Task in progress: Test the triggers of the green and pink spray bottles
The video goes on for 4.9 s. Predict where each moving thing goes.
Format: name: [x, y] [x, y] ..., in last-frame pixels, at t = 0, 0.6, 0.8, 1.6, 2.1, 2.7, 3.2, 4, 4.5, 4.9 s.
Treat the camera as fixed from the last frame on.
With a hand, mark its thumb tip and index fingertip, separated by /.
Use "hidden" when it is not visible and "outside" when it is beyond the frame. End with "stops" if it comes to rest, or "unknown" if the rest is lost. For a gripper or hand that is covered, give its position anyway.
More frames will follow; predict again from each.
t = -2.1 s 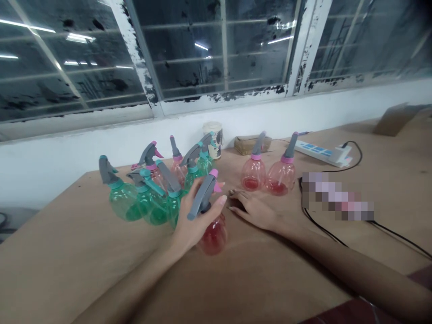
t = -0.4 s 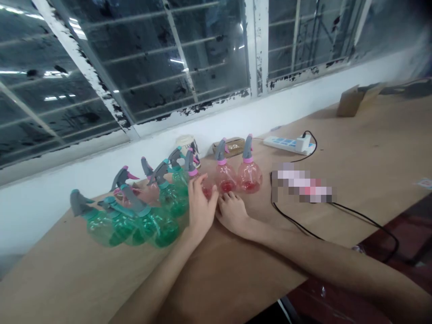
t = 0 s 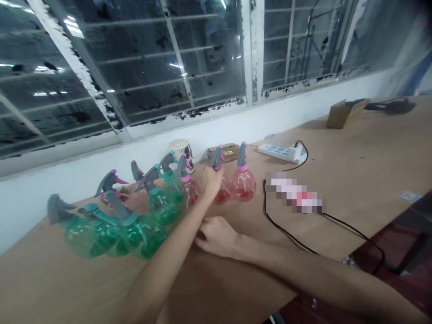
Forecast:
pink spray bottle with grey trigger head: [218, 181] [188, 253] [188, 260] [183, 263] [182, 260] [179, 264] [182, 260] [177, 259] [177, 265] [175, 262]
left hand: [223, 166]/[218, 167] [196, 225]/[191, 226] [185, 233]/[175, 226] [185, 234]/[185, 215] [187, 227]/[187, 217] [186, 228]/[182, 235] [187, 227]/[188, 215] [184, 227]/[184, 217] [186, 232]/[183, 234] [184, 229]/[184, 216]
right hand: [196, 238]/[198, 237] [188, 275]/[193, 275] [190, 267]/[196, 244] [183, 283]/[188, 242] [205, 208]/[210, 216] [207, 210]/[210, 212] [212, 215]/[210, 208] [207, 223]/[204, 215] stops

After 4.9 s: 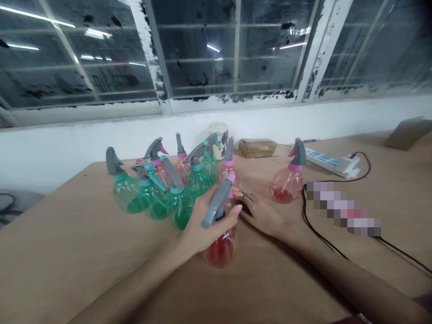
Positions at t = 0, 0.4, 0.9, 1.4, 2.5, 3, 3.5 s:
left hand: [239, 208]/[238, 194] [238, 209]/[238, 195] [239, 208]/[238, 200] [235, 204]/[234, 196] [237, 206]/[236, 192] [238, 206]/[234, 207] [237, 205]/[238, 192]

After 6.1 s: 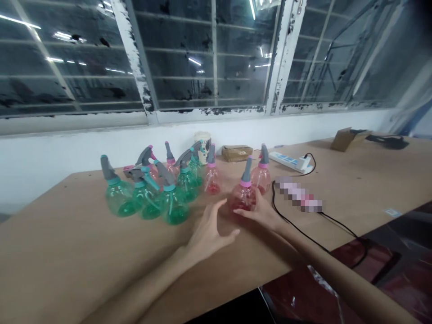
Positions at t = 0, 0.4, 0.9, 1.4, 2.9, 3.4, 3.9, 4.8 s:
pink spray bottle with grey trigger head: [244, 193] [235, 179] [233, 179] [231, 180] [231, 176] stops
pink spray bottle with grey trigger head: [262, 175] [262, 175] [262, 175] [262, 175] [262, 175] [259, 179] [221, 208] [170, 215]
green spray bottle with grey trigger head: [173, 201] [173, 201] [171, 203] [166, 192] stops
left hand: [234, 231]/[225, 202] [184, 239]/[184, 227] [172, 224]/[151, 215] [171, 206]/[163, 207] [152, 214]/[129, 199] [148, 229]/[129, 213] [162, 234]/[159, 223] [174, 206]/[171, 197]
right hand: [237, 212]/[242, 188] [228, 192]/[237, 174] unknown

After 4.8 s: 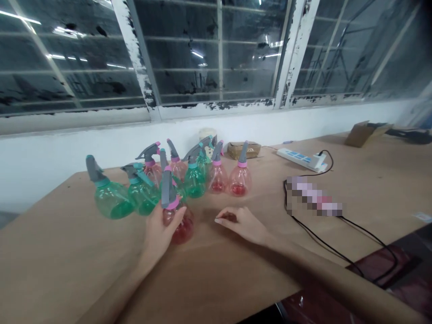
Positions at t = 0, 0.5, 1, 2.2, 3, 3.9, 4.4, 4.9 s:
pink spray bottle with grey trigger head: [177, 219] [170, 226] [163, 231] [242, 212] stops
left hand: [182, 209]/[178, 199] [172, 214]/[176, 208] [169, 228]/[164, 211] [166, 219]/[168, 218] [178, 227]/[179, 228] [211, 228]/[211, 215] stops
right hand: [219, 221]/[217, 223] [227, 203]/[226, 207] [210, 217]/[210, 197] [241, 195]/[235, 184] [232, 189]/[240, 194] [233, 193]/[235, 191] stops

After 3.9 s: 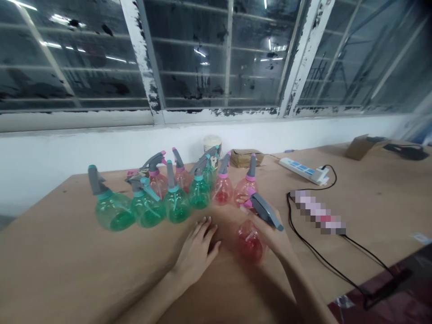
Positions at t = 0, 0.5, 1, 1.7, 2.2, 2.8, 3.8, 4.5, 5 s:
pink spray bottle with grey trigger head: [252, 235] [251, 234] [252, 233] [238, 227] [223, 216] stops
right hand: [244, 212]/[245, 208] [244, 211]/[245, 209] [245, 209]/[245, 208] [229, 204]/[235, 211] [214, 198]/[211, 196] [214, 204]/[213, 186] [212, 199]/[213, 200] [211, 202]/[208, 190] [210, 202]/[207, 192]

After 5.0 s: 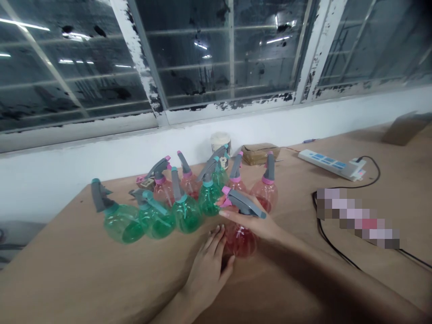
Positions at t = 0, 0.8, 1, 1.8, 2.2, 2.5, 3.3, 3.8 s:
pink spray bottle with grey trigger head: [241, 230] [241, 230] [241, 231] [242, 231] [241, 231] [242, 229] [276, 236] [289, 198]
right hand: [223, 215]/[219, 201] [223, 211]/[222, 206] [224, 213]/[220, 203] [224, 216]/[220, 203] [225, 210]/[229, 213] [223, 209]/[224, 209] [267, 217]/[265, 212] [284, 176]/[288, 167]

